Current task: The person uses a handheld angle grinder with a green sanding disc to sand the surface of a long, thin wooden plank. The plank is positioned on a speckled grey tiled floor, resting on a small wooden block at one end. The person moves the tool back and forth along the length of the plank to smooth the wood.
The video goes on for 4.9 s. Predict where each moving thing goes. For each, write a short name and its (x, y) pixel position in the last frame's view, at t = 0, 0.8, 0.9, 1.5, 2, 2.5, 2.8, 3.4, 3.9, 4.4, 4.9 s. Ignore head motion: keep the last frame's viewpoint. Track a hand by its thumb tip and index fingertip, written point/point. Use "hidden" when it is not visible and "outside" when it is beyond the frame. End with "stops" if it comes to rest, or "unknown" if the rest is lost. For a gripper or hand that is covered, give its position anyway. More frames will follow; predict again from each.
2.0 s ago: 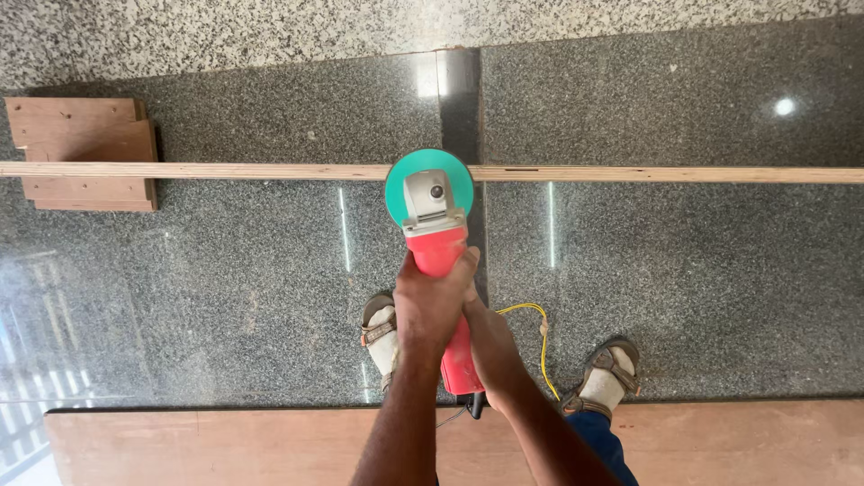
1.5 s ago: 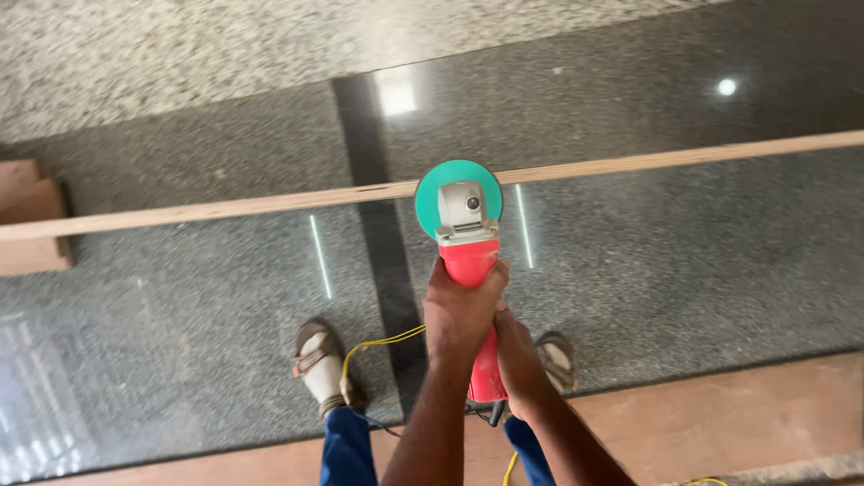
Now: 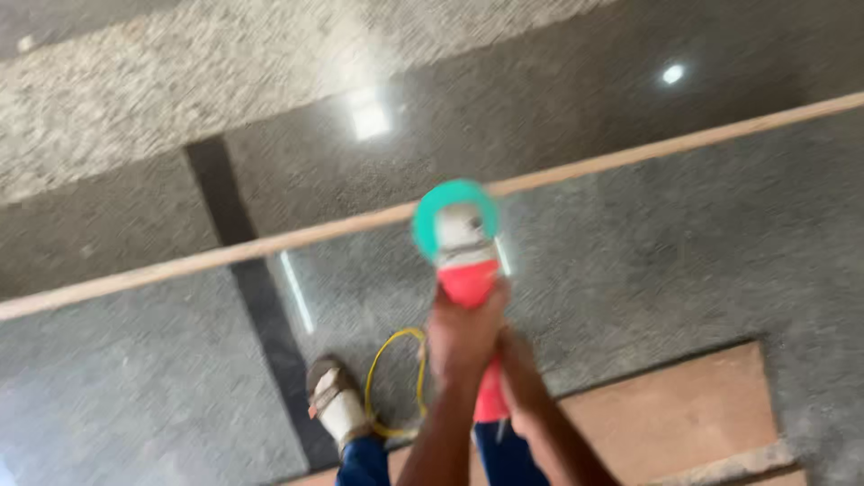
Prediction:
red angle grinder with green sanding disc: (468, 286) (454, 283) (463, 291) (472, 287) (474, 287) (499, 264) (479, 262) (502, 281) (419, 290) (474, 278) (364, 304)
left hand: (506, 280)/(472, 269) (489, 277)/(462, 269) (496, 285)/(465, 277) (501, 281)/(467, 271) (502, 280)/(471, 273) (527, 262)/(485, 262) (507, 257)/(469, 255) (528, 278)/(484, 270) (443, 282)/(417, 279) (497, 276)/(455, 272) (383, 297)/(365, 292)
right hand: (510, 325)/(486, 326) (490, 309)/(461, 328) (498, 317)/(469, 333) (508, 317)/(477, 331) (509, 318)/(483, 339) (534, 297)/(504, 297) (512, 291)/(479, 291) (536, 315)/(502, 316) (461, 316)/(432, 333) (510, 314)/(483, 312) (402, 320)/(389, 364)

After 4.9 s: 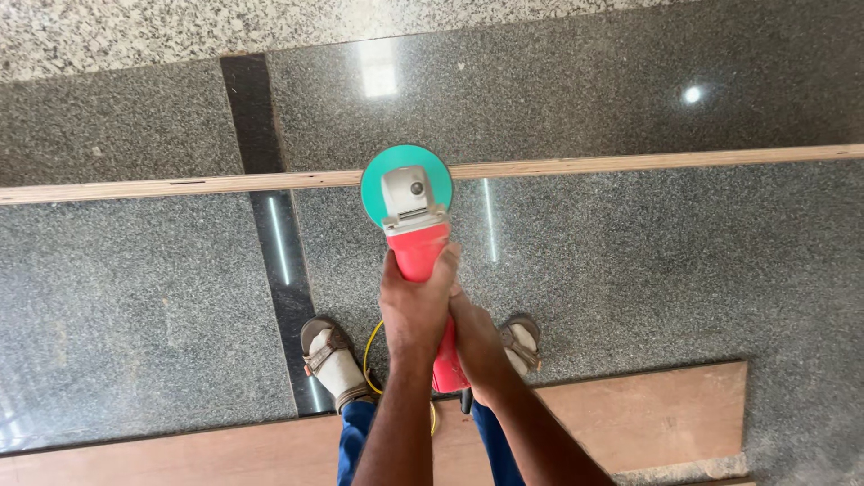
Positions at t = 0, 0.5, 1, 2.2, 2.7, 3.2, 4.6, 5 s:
red angle grinder with green sanding disc: (420, 255) (515, 259) (473, 264) (549, 252) (495, 244) (453, 254) (464, 259) (423, 255)
left hand: (452, 249)/(424, 242) (554, 257)/(508, 248) (514, 257)/(475, 250) (581, 261)/(527, 245) (524, 245)/(479, 240) (482, 250)/(449, 244) (491, 257)/(453, 248) (445, 254)/(412, 250)
right hand: (454, 279)/(430, 322) (545, 296)/(506, 296) (510, 299)/(483, 324) (574, 298)/(528, 294) (523, 285)/(486, 285) (486, 291)/(455, 295) (493, 292)/(457, 305) (455, 286)/(422, 290)

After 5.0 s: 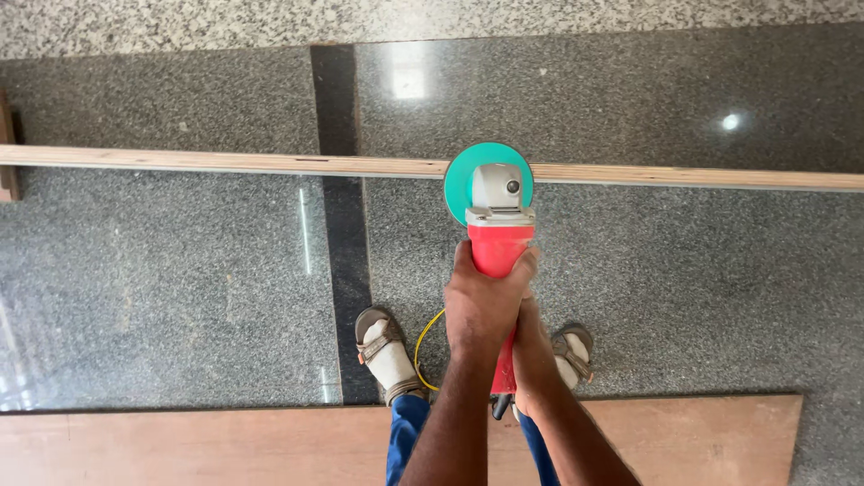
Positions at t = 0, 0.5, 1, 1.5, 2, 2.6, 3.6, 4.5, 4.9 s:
red angle grinder with green sanding disc: (499, 254) (429, 244) (367, 248) (448, 262) (369, 246) (414, 251) (405, 254) (323, 256) (395, 267)
left hand: (533, 254)/(490, 248) (455, 242)/(428, 236) (393, 242)/(376, 239) (474, 262)/(442, 253) (397, 244)/(373, 243) (434, 250)/(408, 243) (422, 259)/(397, 248) (343, 248)/(331, 240) (414, 271)/(393, 256)
right hand: (528, 288)/(488, 289) (459, 281)/(430, 280) (405, 277)/(369, 309) (481, 297)/(444, 310) (404, 279)/(372, 302) (443, 285)/(411, 290) (425, 295)/(404, 285) (363, 289)/(337, 314) (415, 307)/(383, 306)

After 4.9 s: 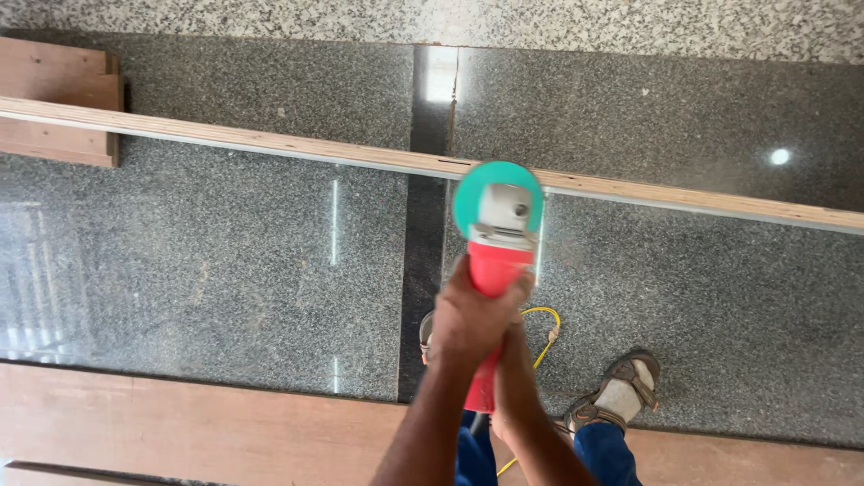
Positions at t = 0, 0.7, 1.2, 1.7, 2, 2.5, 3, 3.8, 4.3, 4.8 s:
red angle grinder with green sanding disc: (497, 273) (525, 271) (473, 261) (582, 272) (519, 254) (466, 260) (492, 269) (531, 270) (601, 279) (580, 269)
left hand: (527, 280)/(495, 262) (560, 275)/(521, 259) (511, 260)/(480, 252) (623, 283)/(570, 266) (559, 255)/(523, 241) (505, 255)/(477, 243) (531, 261)/(496, 252) (578, 266)/(545, 253) (648, 281)/(603, 268) (638, 265)/(592, 249)
right hand: (513, 317)/(476, 311) (543, 314)/(505, 314) (507, 300)/(468, 325) (598, 318)/(551, 312) (542, 297)/(507, 292) (494, 302)/(461, 316) (521, 308)/(484, 321) (558, 312)/(521, 333) (629, 319)/(586, 326) (608, 313)/(566, 324)

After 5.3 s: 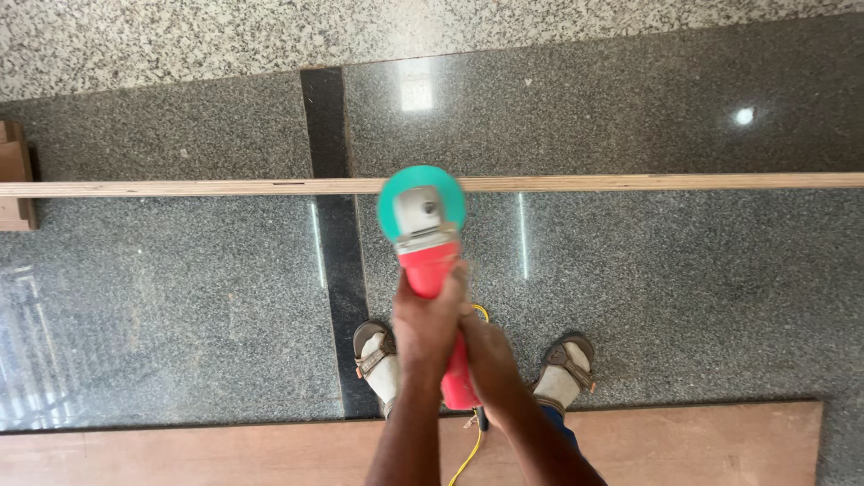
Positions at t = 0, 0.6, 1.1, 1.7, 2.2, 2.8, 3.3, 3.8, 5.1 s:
red angle grinder with green sanding disc: (429, 274) (441, 282) (499, 279) (428, 269) (400, 266) (470, 269) (451, 271) (458, 276) (554, 279)
left hand: (460, 268)/(441, 264) (472, 275)/(450, 267) (527, 283)/(494, 269) (456, 268)/(436, 259) (431, 260)/(409, 254) (497, 273)/(464, 261) (478, 269)/(453, 256) (490, 270)/(460, 262) (589, 287)/(540, 271)
right hand: (468, 306)/(437, 340) (474, 316)/(443, 338) (521, 319)/(485, 318) (460, 303)/(431, 330) (439, 298)/(412, 330) (498, 311)/(463, 312) (480, 311)/(452, 323) (495, 312)/(464, 338) (578, 317)/(539, 326)

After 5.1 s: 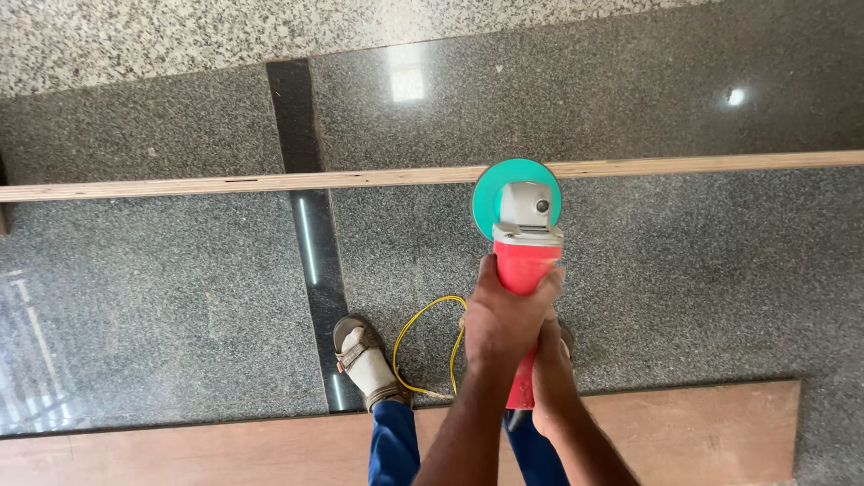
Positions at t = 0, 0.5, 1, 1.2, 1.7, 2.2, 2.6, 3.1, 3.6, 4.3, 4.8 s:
red angle grinder with green sanding disc: (524, 271) (494, 266) (479, 259) (503, 262) (582, 262) (646, 265) (595, 272) (622, 279) (629, 280) (664, 280) (592, 282)
left hand: (555, 279)/(509, 263) (527, 258)/(497, 243) (515, 254)/(482, 249) (545, 254)/(510, 246) (632, 260)/(580, 249) (708, 265)/(650, 259) (660, 263)/(619, 251) (675, 273)/(623, 263) (681, 275)/(628, 262) (727, 286)/(662, 277) (642, 274)/(599, 268)
right hand: (550, 309)/(512, 319) (529, 307)/(495, 315) (514, 297)/(483, 321) (537, 302)/(500, 313) (612, 303)/(570, 307) (666, 309)/(622, 312) (628, 315)/(593, 332) (648, 314)/(605, 326) (650, 310)/(608, 329) (683, 326)/(645, 319) (620, 317)/(596, 342)

